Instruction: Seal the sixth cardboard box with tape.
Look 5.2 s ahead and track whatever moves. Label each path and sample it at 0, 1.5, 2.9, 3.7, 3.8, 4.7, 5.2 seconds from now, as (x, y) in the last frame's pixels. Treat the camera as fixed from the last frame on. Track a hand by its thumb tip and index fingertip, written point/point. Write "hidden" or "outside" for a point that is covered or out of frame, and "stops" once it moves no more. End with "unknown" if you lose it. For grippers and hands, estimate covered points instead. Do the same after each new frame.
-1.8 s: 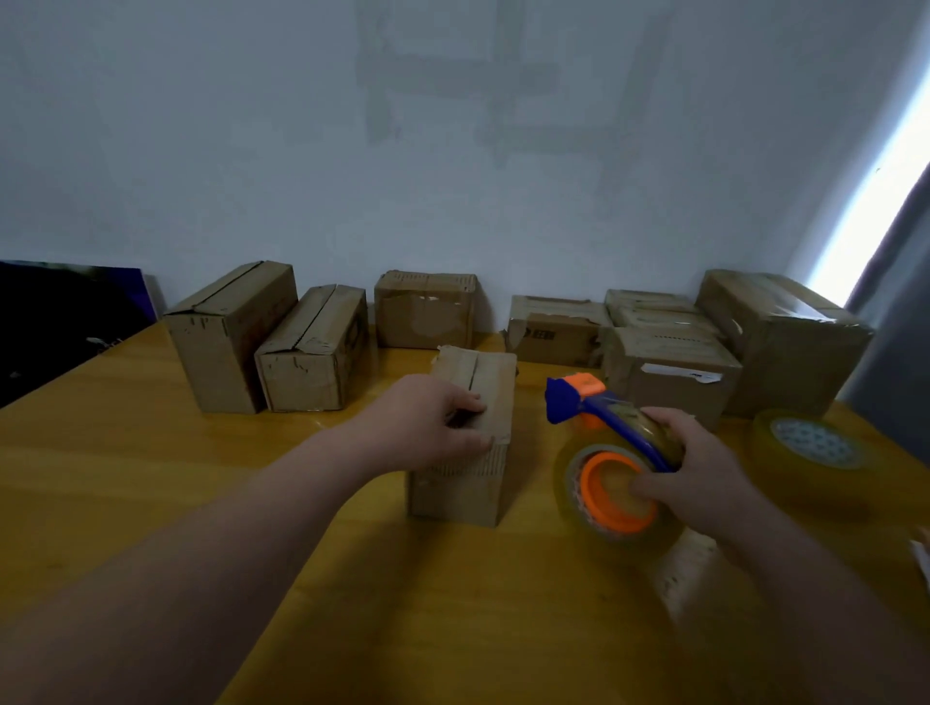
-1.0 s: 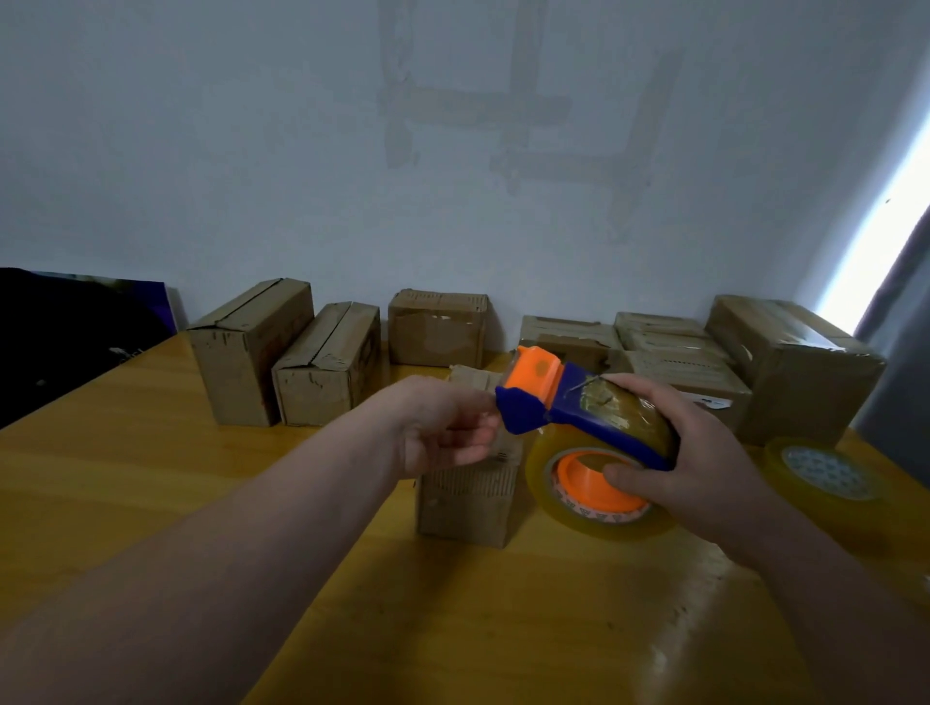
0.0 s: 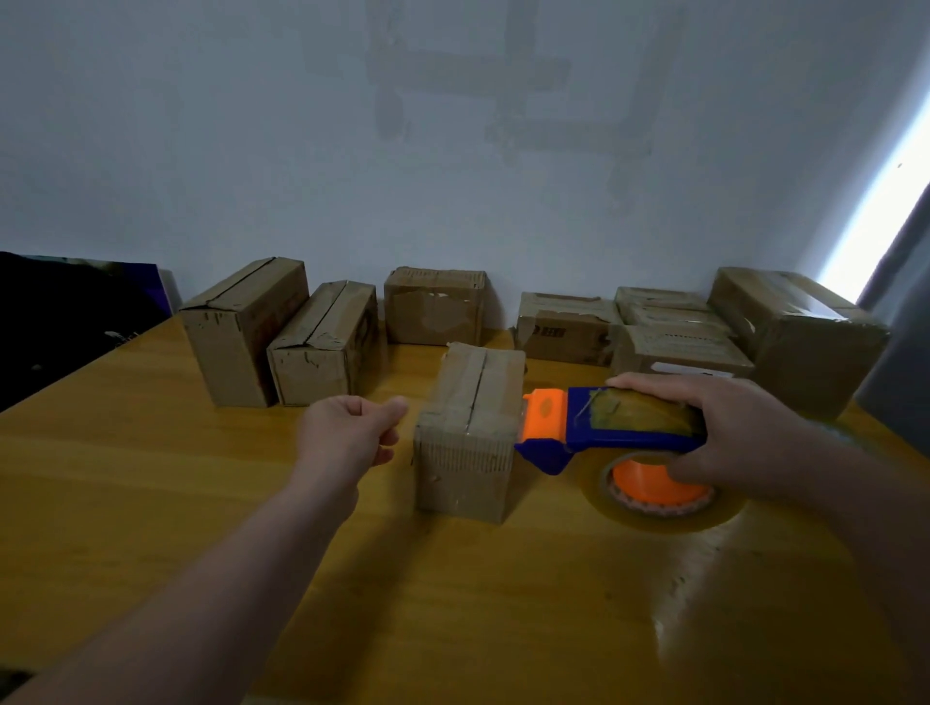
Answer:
blue and orange tape dispenser with tape roll: (632, 448) (594, 485) (583, 484) (576, 515) (577, 515) (581, 506) (582, 498)
left hand: (402, 399)/(393, 420) (400, 411)/(419, 421) (464, 477)/(499, 402) (452, 444)/(495, 395) (451, 440)/(497, 393) (438, 445)/(497, 399) (442, 447)/(504, 410)
right hand: (648, 468)/(595, 377) (610, 515)/(584, 415) (597, 535)/(575, 408) (575, 526)/(530, 446) (575, 522)/(533, 452) (578, 502)/(536, 447) (573, 478)/(582, 480)

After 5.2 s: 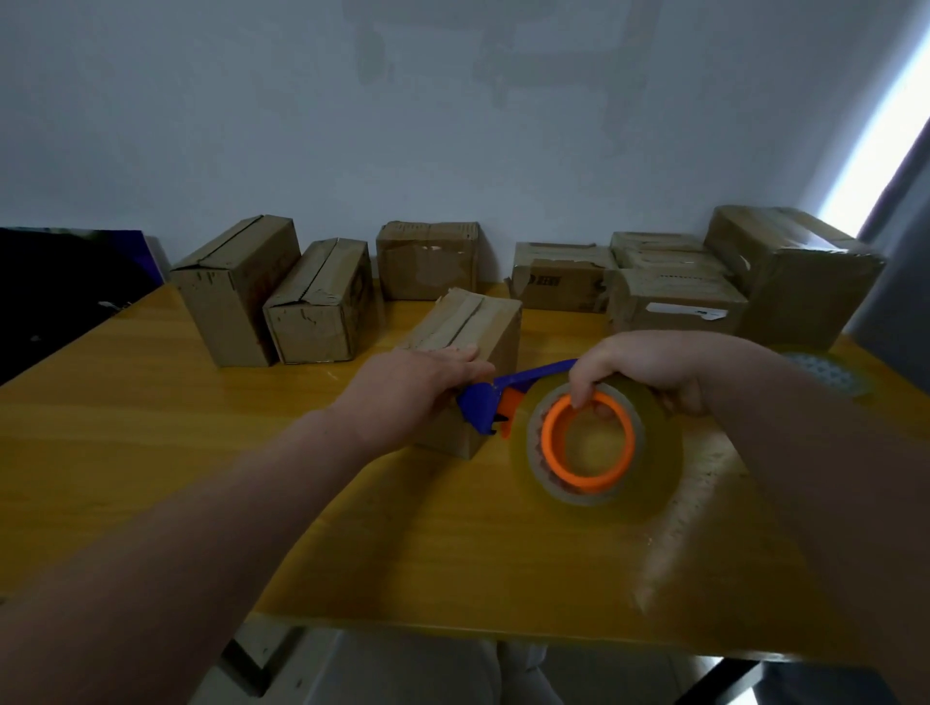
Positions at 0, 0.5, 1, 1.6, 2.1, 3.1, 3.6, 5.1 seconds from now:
small brown cardboard box: (465, 356) (466, 368) (456, 366) (461, 382) (466, 385) (487, 381) (477, 374) (461, 385)
blue and orange tape dispenser with tape roll: (578, 429) (605, 391) (589, 421) (581, 431) stops
left hand: (442, 389)/(501, 352) (449, 389)/(490, 344) (443, 360)/(470, 334) (506, 271)/(504, 236) (472, 305)/(468, 306) (507, 300)/(507, 327) (506, 288)/(508, 316) (464, 308)/(467, 299)
right hand: (569, 408)/(578, 409) (566, 380)/(595, 321) (576, 442)/(564, 372) (507, 334)/(505, 292) (505, 327)/(508, 314) (524, 296)/(522, 317) (534, 276)/(536, 322) (447, 274)/(461, 286)

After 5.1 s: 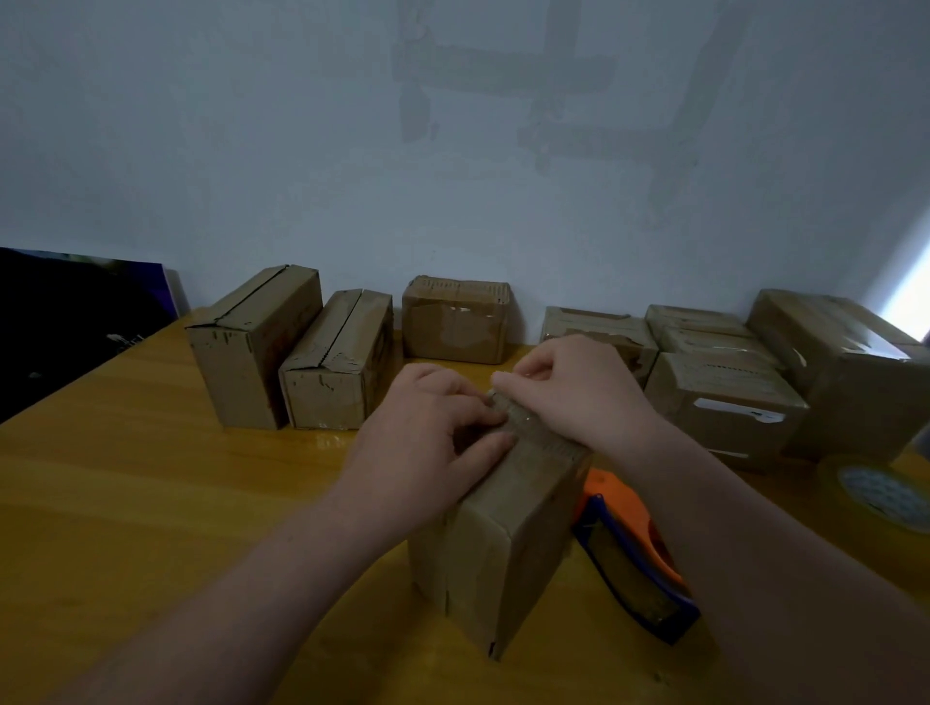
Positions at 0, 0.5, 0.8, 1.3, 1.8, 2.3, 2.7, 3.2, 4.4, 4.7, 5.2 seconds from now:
small brown cardboard box: (501, 509) (494, 465) (474, 442) (478, 488) (484, 478) (487, 481) (488, 485) (495, 493) (534, 490) (537, 492) (493, 493)
blue and orange tape dispenser with tape roll: (636, 552) (636, 552) (636, 552) (636, 552) (636, 552) (636, 552) (636, 552) (636, 552) (636, 545) (646, 515) (680, 504)
left hand: (518, 431)/(514, 405) (500, 439)/(471, 342) (467, 488)/(457, 384) (420, 462)/(465, 423) (449, 420)/(477, 430) (457, 430)/(476, 430) (464, 453)/(478, 427) (466, 450)/(482, 425) (586, 463)/(501, 407) (604, 465)/(512, 395) (468, 493)/(490, 403)
right hand: (491, 371)/(503, 381) (484, 336)/(491, 345) (445, 417)/(458, 421) (481, 560)/(466, 449) (492, 564)/(441, 478) (486, 587)/(437, 494) (522, 589)/(466, 508) (574, 594)/(528, 520) (605, 539)/(621, 480) (637, 504)/(648, 470) (642, 505)/(685, 447)

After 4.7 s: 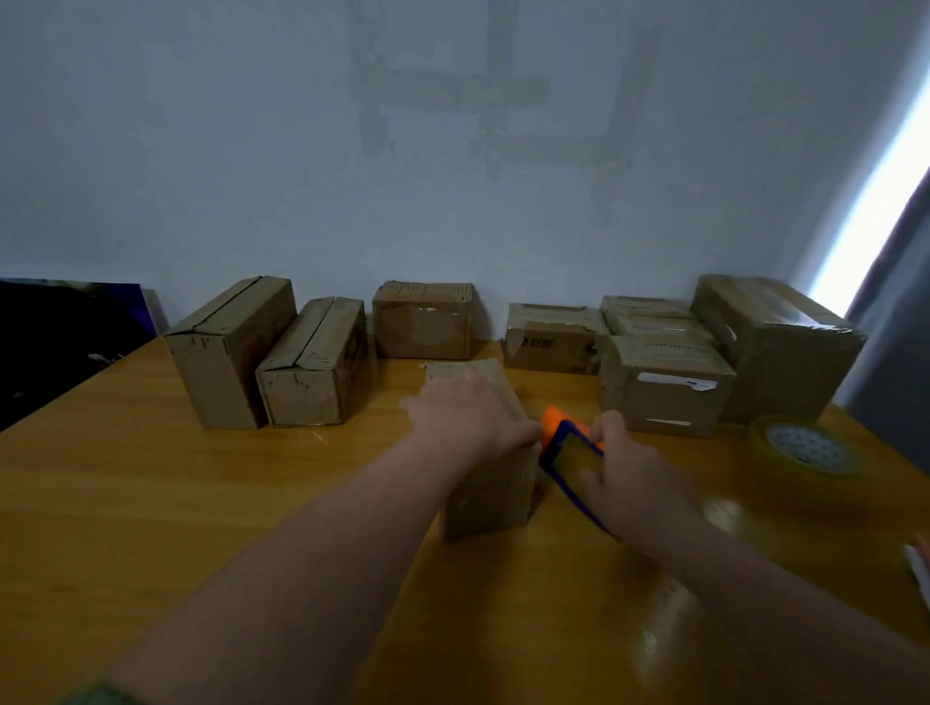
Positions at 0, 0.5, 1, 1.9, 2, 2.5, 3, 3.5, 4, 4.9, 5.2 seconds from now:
small brown cardboard box: (484, 451) (447, 455) (462, 461) (457, 447) stops
blue and orange tape dispenser with tape roll: (584, 468) (613, 457) (609, 463) (587, 425) (583, 425) (580, 436) (625, 450) (630, 464) (598, 496) (593, 502) (591, 503)
left hand: (547, 428)/(469, 377) (429, 462)/(449, 385) (435, 419)/(482, 386) (477, 357)/(486, 362) (492, 353)/(504, 386) (485, 387)/(492, 407) (385, 380)/(391, 393) (393, 401)/(394, 422) (405, 421)/(405, 446) (374, 407)/(413, 410) (375, 428)/(411, 440)
right hand: (579, 461)/(587, 431) (583, 461)/(620, 411) (612, 470)/(620, 409) (596, 468)/(605, 368) (590, 471)/(599, 370) (587, 474)/(588, 380) (627, 477)/(604, 373) (639, 485)/(601, 395) (612, 522)/(576, 433) (598, 523)/(575, 436) (601, 526)/(573, 440)

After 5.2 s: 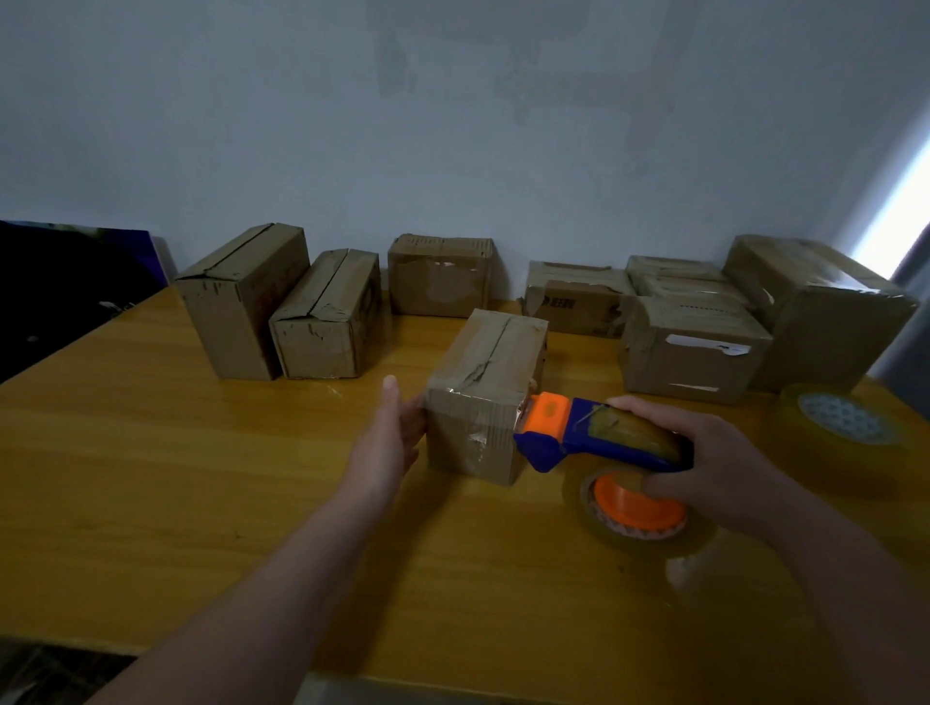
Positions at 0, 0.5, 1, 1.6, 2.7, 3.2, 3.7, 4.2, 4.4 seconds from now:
small brown cardboard box: (485, 395) (495, 384) (517, 386) (549, 396) (524, 396) (510, 401) (479, 430) (491, 477) (488, 481)
blue and orange tape dispenser with tape roll: (620, 462) (611, 467) (642, 475) (654, 486) (667, 450) (632, 449) (621, 470) stops
left hand: (394, 379)/(430, 395) (516, 413)/(518, 365) (487, 432)/(532, 369) (480, 413)/(524, 366) (477, 417)/(524, 361) (474, 403)/(504, 371) (502, 292)/(515, 299) (515, 338)/(517, 344) (522, 342)/(520, 346)
right hand: (626, 486)/(602, 398) (605, 486)/(592, 394) (634, 500)/(623, 401) (631, 496)/(595, 410) (613, 430)/(629, 366) (603, 467)/(610, 401) (547, 361)/(561, 274) (531, 429)/(536, 339) (534, 458)/(524, 371)

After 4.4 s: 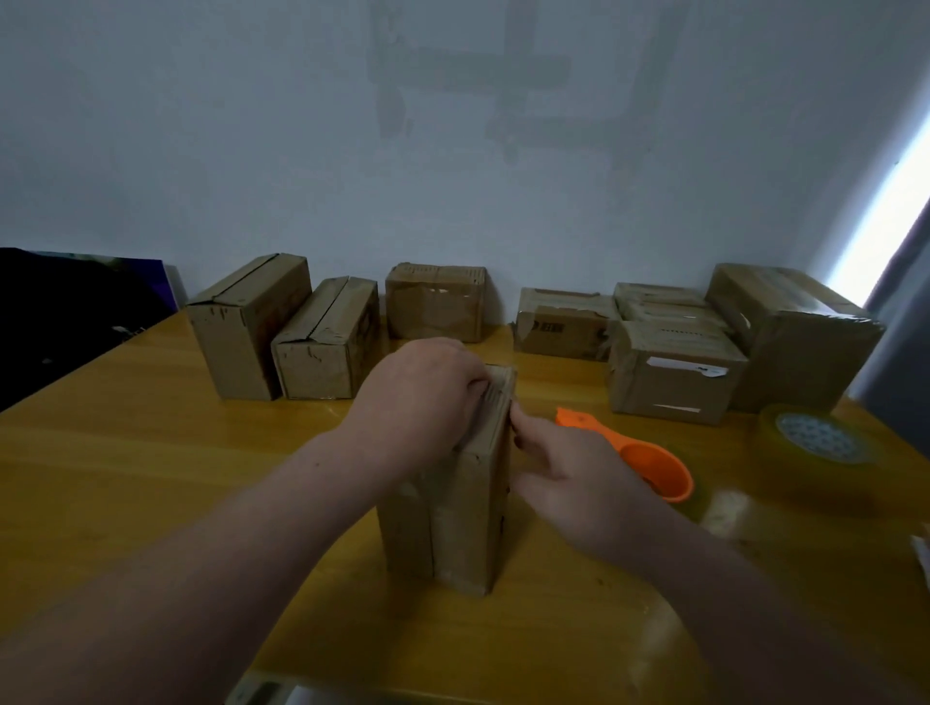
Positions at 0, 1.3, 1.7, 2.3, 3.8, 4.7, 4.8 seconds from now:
left hand: (498, 361)/(499, 366) (515, 410)/(484, 423) (493, 403)/(484, 414) (448, 380)/(449, 346) (437, 381)/(457, 368) (424, 396)/(438, 382) (427, 398)/(438, 382)
right hand: (510, 470)/(503, 389) (491, 362)/(495, 384) (515, 339)/(519, 387) (439, 364)/(445, 330) (484, 281)/(511, 325) (460, 388)/(445, 349) (448, 393)/(431, 351)

